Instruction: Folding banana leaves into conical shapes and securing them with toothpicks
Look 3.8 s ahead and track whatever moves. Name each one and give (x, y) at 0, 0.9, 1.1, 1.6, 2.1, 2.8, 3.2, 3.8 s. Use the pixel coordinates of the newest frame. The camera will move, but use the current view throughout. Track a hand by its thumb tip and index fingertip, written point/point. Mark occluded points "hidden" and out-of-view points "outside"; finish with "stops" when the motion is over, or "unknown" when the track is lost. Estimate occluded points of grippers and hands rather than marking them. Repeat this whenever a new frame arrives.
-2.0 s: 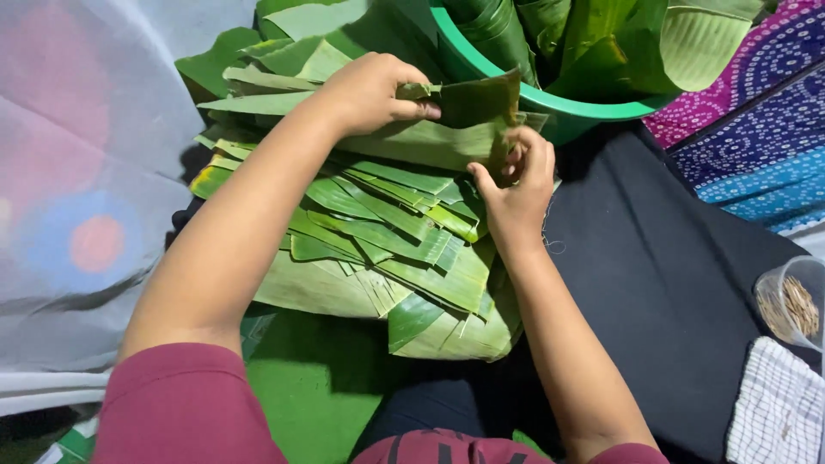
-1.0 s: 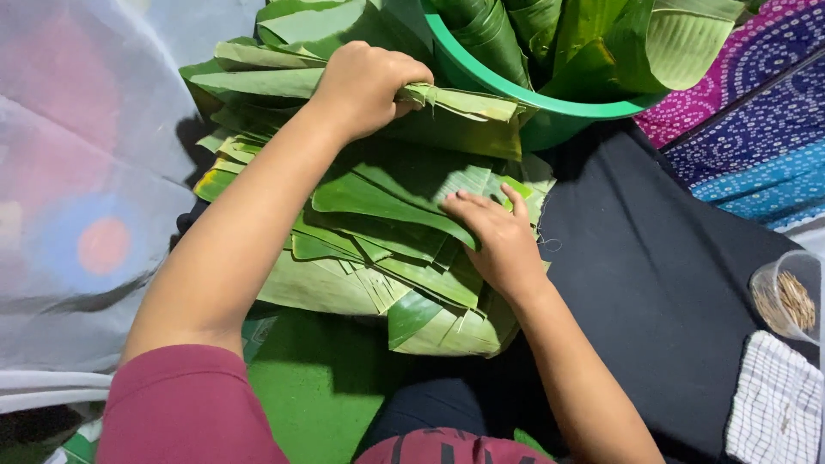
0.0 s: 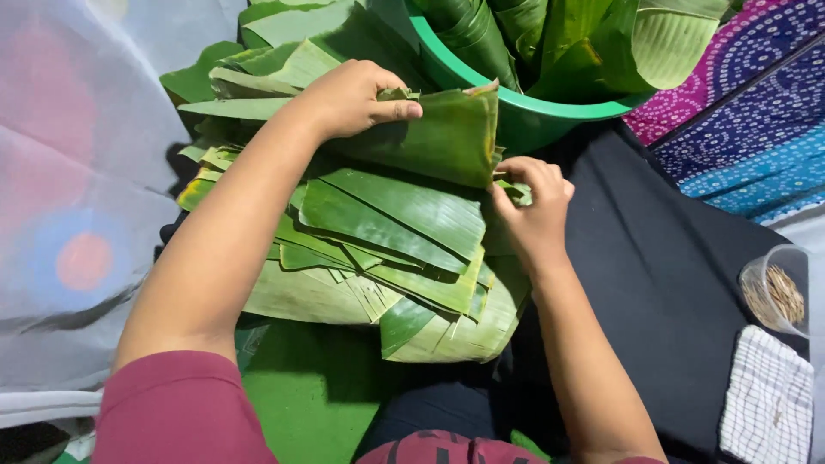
wide banana leaf sheet with a small slit: hidden (425, 236) (444, 252) (504, 258) (630, 338) (704, 437) (693, 388) (662, 373)
white checked cloth: (768, 397) (768, 397) (768, 397) (768, 397) (768, 397) outside (642, 376) (775, 450)
bunch of cut banana leaves: (400, 126) (384, 128) (383, 130) (358, 138) stops
left hand: (418, 113)/(398, 114) (379, 136)/(392, 115) (375, 137)/(389, 119) (419, 305)/(456, 269) (552, 381)/(575, 349) (586, 391)/(613, 367) (571, 375)/(568, 357) (561, 335)/(587, 317)
right hand: (493, 190)/(500, 169) (457, 243)/(461, 256) (474, 298)/(478, 302) (563, 331)/(554, 333) (730, 427)/(735, 431) outside (598, 381)/(602, 345) (720, 415)/(759, 399)

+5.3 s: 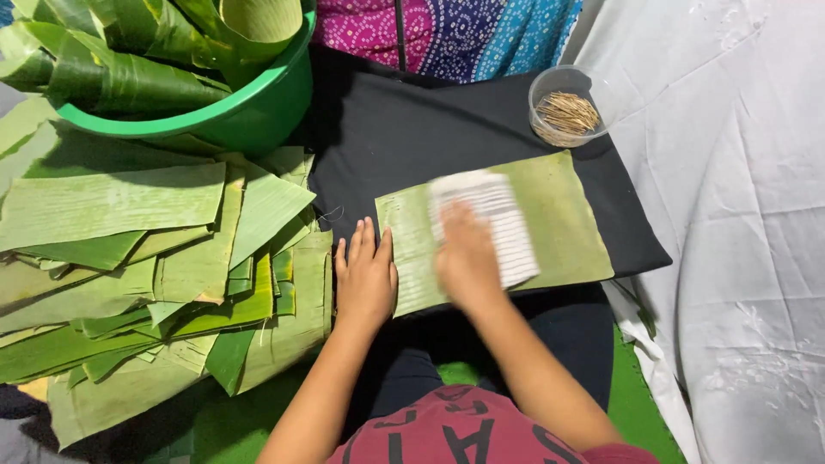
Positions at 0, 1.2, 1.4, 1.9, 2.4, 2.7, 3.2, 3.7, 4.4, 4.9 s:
wide banana leaf sheet with a small slit: (496, 232) (527, 243) (568, 233) (501, 206) (464, 226) (463, 224) (481, 210) (459, 220) (459, 224) (465, 221)
white checked cloth: (483, 229) (745, 235) (780, 301) (435, 257) (524, 199) (535, 191) (431, 256) (560, 199) (557, 209) (567, 186)
left hand: (387, 263)/(387, 231) (431, 291)/(452, 275) (410, 249)/(422, 226) (404, 269)/(367, 209) (399, 258)/(386, 237) (394, 254)/(384, 235) (386, 266)/(366, 229) (389, 260)/(382, 225) (386, 263)/(390, 230) (387, 260)/(384, 223)
right hand: (447, 247)/(448, 207) (737, 263)/(794, 238) outside (404, 264)/(401, 224) (485, 202)/(510, 158) (496, 188)/(527, 159) (401, 273)/(393, 233) (522, 194)/(549, 167) (518, 209)/(538, 175) (583, 186)/(586, 153)

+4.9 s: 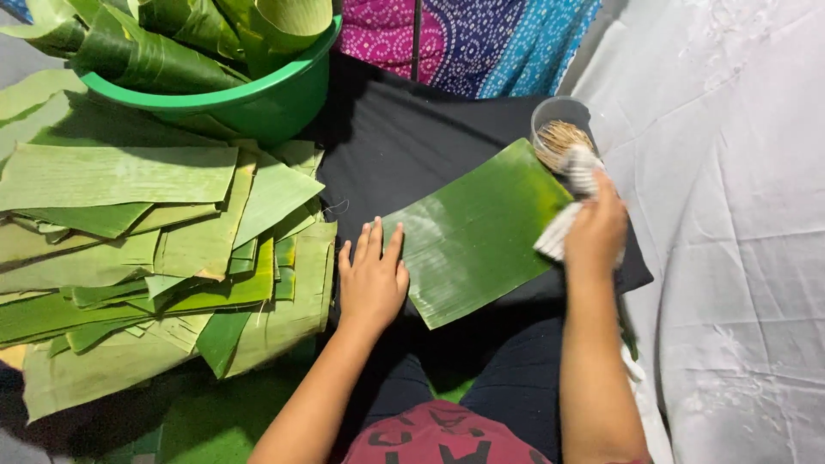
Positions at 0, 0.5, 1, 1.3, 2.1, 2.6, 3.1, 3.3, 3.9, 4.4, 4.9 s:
wide banana leaf sheet with a small slit: (477, 232) (474, 241) (482, 245) (504, 249) (438, 223) (444, 239) (452, 269) (444, 273) (423, 278) (424, 276) (479, 318)
white checked cloth: (574, 206) (490, 208) (587, 213) (688, 228) (594, 230) stops
left hand: (398, 264)/(398, 228) (405, 282)/(424, 251) (425, 326)/(453, 293) (383, 279)/(390, 260) (382, 273)/(365, 253) (454, 348)/(394, 275) (446, 360)/(380, 281) (446, 355)/(389, 281) (437, 345)/(391, 287) (403, 322)/(383, 282) (422, 332)/(435, 332)
right hand: (589, 208)/(593, 177) (465, 216)/(464, 184) (579, 219)/(568, 195) (709, 235)/(720, 198) (439, 318)/(452, 267) (440, 315)/(415, 284) (435, 338)/(406, 296) (435, 359)/(438, 327) (415, 316)/(407, 325) (436, 283)/(407, 306) (478, 267)/(470, 258)

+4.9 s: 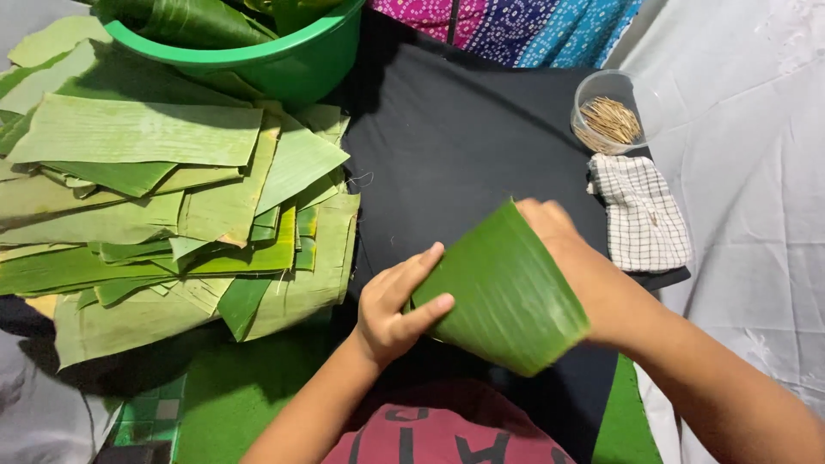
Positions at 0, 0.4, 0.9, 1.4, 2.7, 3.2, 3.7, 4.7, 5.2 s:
wide banana leaf sheet with a small slit: (503, 290) (516, 303) (504, 341) (519, 272) (493, 224) (212, 211) (156, 142) (45, 94) (97, 140)
bunch of cut banana leaves: (144, 157) (144, 157) (144, 157) (144, 157) (144, 157) (144, 157) (144, 157) (156, 135) (194, 190)
left hand: (444, 299)/(459, 300) (457, 311)/(460, 295) (448, 330)/(462, 275) (459, 328)/(454, 238) (394, 322)/(399, 276) (70, 226)/outside (134, 139)/(127, 91) (110, 120)/(108, 79) (144, 182)/(166, 148)
right hand: (505, 239)/(497, 228) (518, 297)/(513, 284) (501, 289)/(491, 288) (505, 235)/(513, 229) (627, 118)/(607, 111) (347, 165)/(339, 145) (274, 118)/(285, 117) (256, 121)/(230, 93) (269, 167)/(238, 138)

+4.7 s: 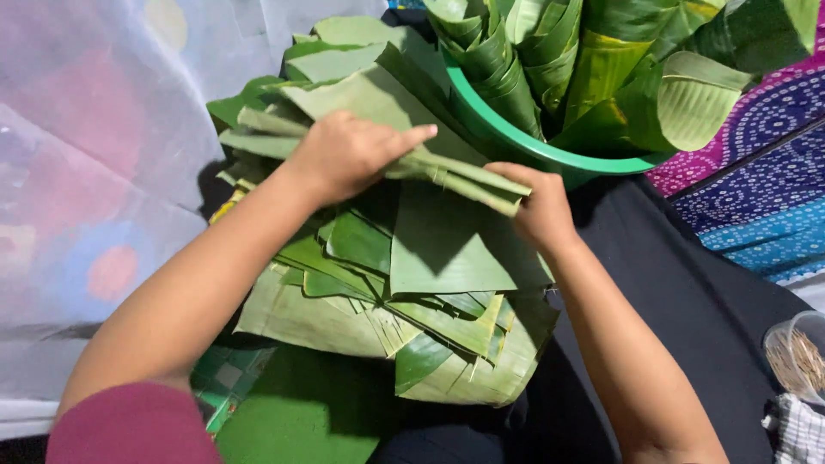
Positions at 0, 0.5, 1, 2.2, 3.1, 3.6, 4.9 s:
wide banana leaf sheet with a small slit: (367, 106) (379, 162) (343, 122) (307, 173) (321, 143) (321, 147) (334, 114)
bunch of cut banana leaves: (393, 161) (396, 225) (404, 173) (354, 246) (391, 192) (396, 205) (427, 183)
short dark green banana leaf piece: (458, 247) (458, 247) (462, 275) (410, 192) (399, 141) (398, 146) (402, 125)
left hand: (394, 149)/(431, 128) (386, 214)/(429, 202) (375, 198)/(438, 159) (390, 236)/(418, 236) (379, 207)/(425, 177) (425, 272)/(442, 178) (395, 220)/(411, 162)
right hand: (489, 203)/(487, 172) (487, 258)/(481, 221) (506, 319)/(495, 270) (463, 218)/(501, 164) (423, 329)/(434, 287) (482, 238)/(473, 222) (477, 257)/(480, 247)

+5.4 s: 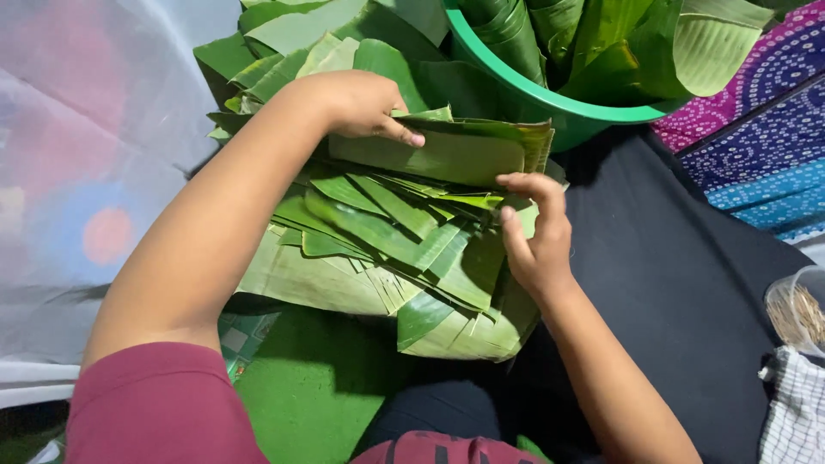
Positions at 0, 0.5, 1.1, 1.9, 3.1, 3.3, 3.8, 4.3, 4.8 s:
wide banana leaf sheet with a small slit: (330, 55) (333, 55) (331, 54) (332, 53) (344, 56) (345, 48) (316, 71) hidden hidden
bunch of cut banana leaves: (432, 144) (434, 138) (432, 139) (421, 141) (432, 132) (427, 125) (407, 163) (404, 192) (404, 192)
torn banana leaf sheet with a brown corner: hidden hidden hidden (400, 196) (437, 248) (440, 251) (519, 277) (418, 101) (385, 118)
short dark green banana leaf piece: (406, 77) (408, 78) (407, 74) (409, 75) (413, 89) (412, 80) (412, 101) hidden hidden
left hand: (417, 145)/(371, 134) (414, 148)/(358, 134) (420, 135)/(365, 131) (409, 151)/(351, 129) (357, 122)/(381, 116) (361, 113)/(379, 106) (358, 200)/(415, 137) (296, 53)/(296, 17) (305, 71)/outside
right hand: (506, 213)/(516, 182) (497, 210)/(501, 198) (527, 177)/(548, 153) (531, 170)/(533, 168) (500, 319)/(491, 300) (502, 366)/(481, 314) (636, 373)/(629, 311) (549, 88)/(537, 91) (515, 236)/(503, 210)

